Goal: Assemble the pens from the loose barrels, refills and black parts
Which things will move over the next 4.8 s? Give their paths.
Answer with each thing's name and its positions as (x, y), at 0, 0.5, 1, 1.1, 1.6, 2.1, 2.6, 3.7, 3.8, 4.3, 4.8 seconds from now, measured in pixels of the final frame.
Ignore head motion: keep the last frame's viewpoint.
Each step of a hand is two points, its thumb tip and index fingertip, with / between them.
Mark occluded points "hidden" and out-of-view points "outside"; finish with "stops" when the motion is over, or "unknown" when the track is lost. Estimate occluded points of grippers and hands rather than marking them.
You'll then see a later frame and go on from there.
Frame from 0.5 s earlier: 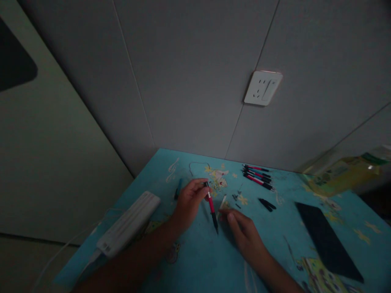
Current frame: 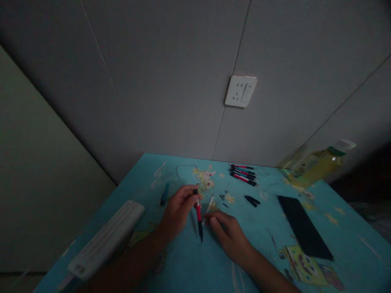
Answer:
red pen with black grip: (199, 213) (203, 208) (205, 208) (205, 206) (208, 202) (226, 182) (247, 166) (243, 166) stops
blue pen barrel: (178, 193) (178, 193) (178, 193) (178, 193) (178, 193) (178, 193) (178, 193) (184, 189) (185, 190) (192, 198) (199, 200)
left hand: (197, 195)/(197, 188) (194, 195)/(188, 185) (193, 196)/(189, 189) (193, 195)/(188, 188) (192, 192)/(187, 187) (192, 197)/(191, 182) (202, 217)/(213, 216) (182, 194)/(184, 192) (182, 194)/(183, 194) (195, 202)/(200, 199) (198, 202)/(201, 197)
right hand: (211, 219)/(203, 219) (206, 227)/(207, 228) (207, 224)/(207, 224) (208, 223)/(208, 221) (219, 213)/(213, 218) (237, 194)/(230, 201) (259, 171)/(256, 171) (205, 221)/(202, 220) (206, 222)/(203, 221) (203, 230)/(203, 228) (205, 226)/(199, 220)

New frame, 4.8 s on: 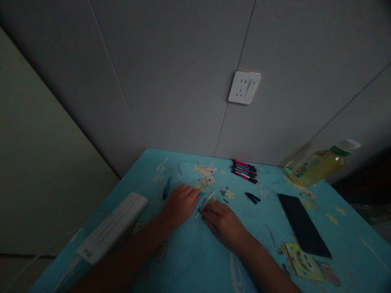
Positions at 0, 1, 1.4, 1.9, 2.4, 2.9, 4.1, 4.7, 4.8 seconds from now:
blue pen barrel: (199, 195) (200, 196) (197, 194) (195, 193) (202, 196) (197, 203) hidden (202, 205) (202, 205)
thin white pen refill: (207, 202) (205, 201) (202, 194) stops
left hand: (199, 197)/(201, 193) (201, 208)/(200, 206) (198, 205)/(198, 206) (196, 202)/(198, 203) (202, 202)/(206, 191) (199, 205)/(204, 199) (206, 209)/(209, 204) (205, 208)/(203, 206) (205, 208)/(202, 207)
right hand: (205, 220)/(199, 214) (210, 213)/(204, 209) (209, 214)/(203, 209) (233, 198)/(230, 197) (228, 201)/(227, 204) (225, 204)/(221, 202) (219, 210)/(214, 201) (225, 203)/(221, 201) (228, 201)/(224, 198)

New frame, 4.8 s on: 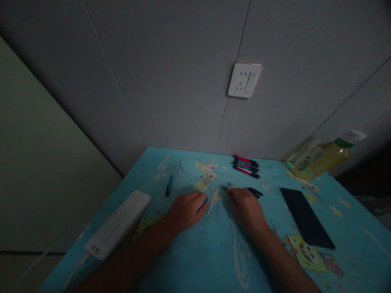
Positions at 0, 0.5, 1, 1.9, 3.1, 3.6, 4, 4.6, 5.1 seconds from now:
thin white pen refill: (212, 203) (212, 203) (212, 203) (208, 210) (212, 199) (211, 201) stops
left hand: (207, 204)/(205, 203) (201, 201)/(198, 201) (201, 201)/(198, 202) (201, 195)/(205, 190) (205, 200)/(205, 201) (206, 203)/(206, 203) (208, 204)/(208, 204) (210, 207)/(210, 204) (212, 209)/(209, 206)
right hand: (231, 196)/(227, 194) (238, 194)/(235, 194) (238, 194)/(235, 194) (211, 210)/(209, 209) (219, 203)/(213, 197) (218, 204)/(215, 200) (219, 203)/(218, 204) stops

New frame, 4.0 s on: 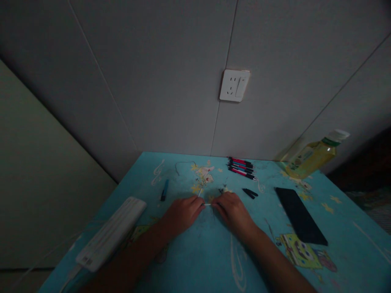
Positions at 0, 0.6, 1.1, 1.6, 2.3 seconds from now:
right hand: (214, 206)/(213, 207) (213, 207)/(213, 208) (215, 205)/(215, 207) (218, 201)/(220, 206) (221, 197)/(221, 200)

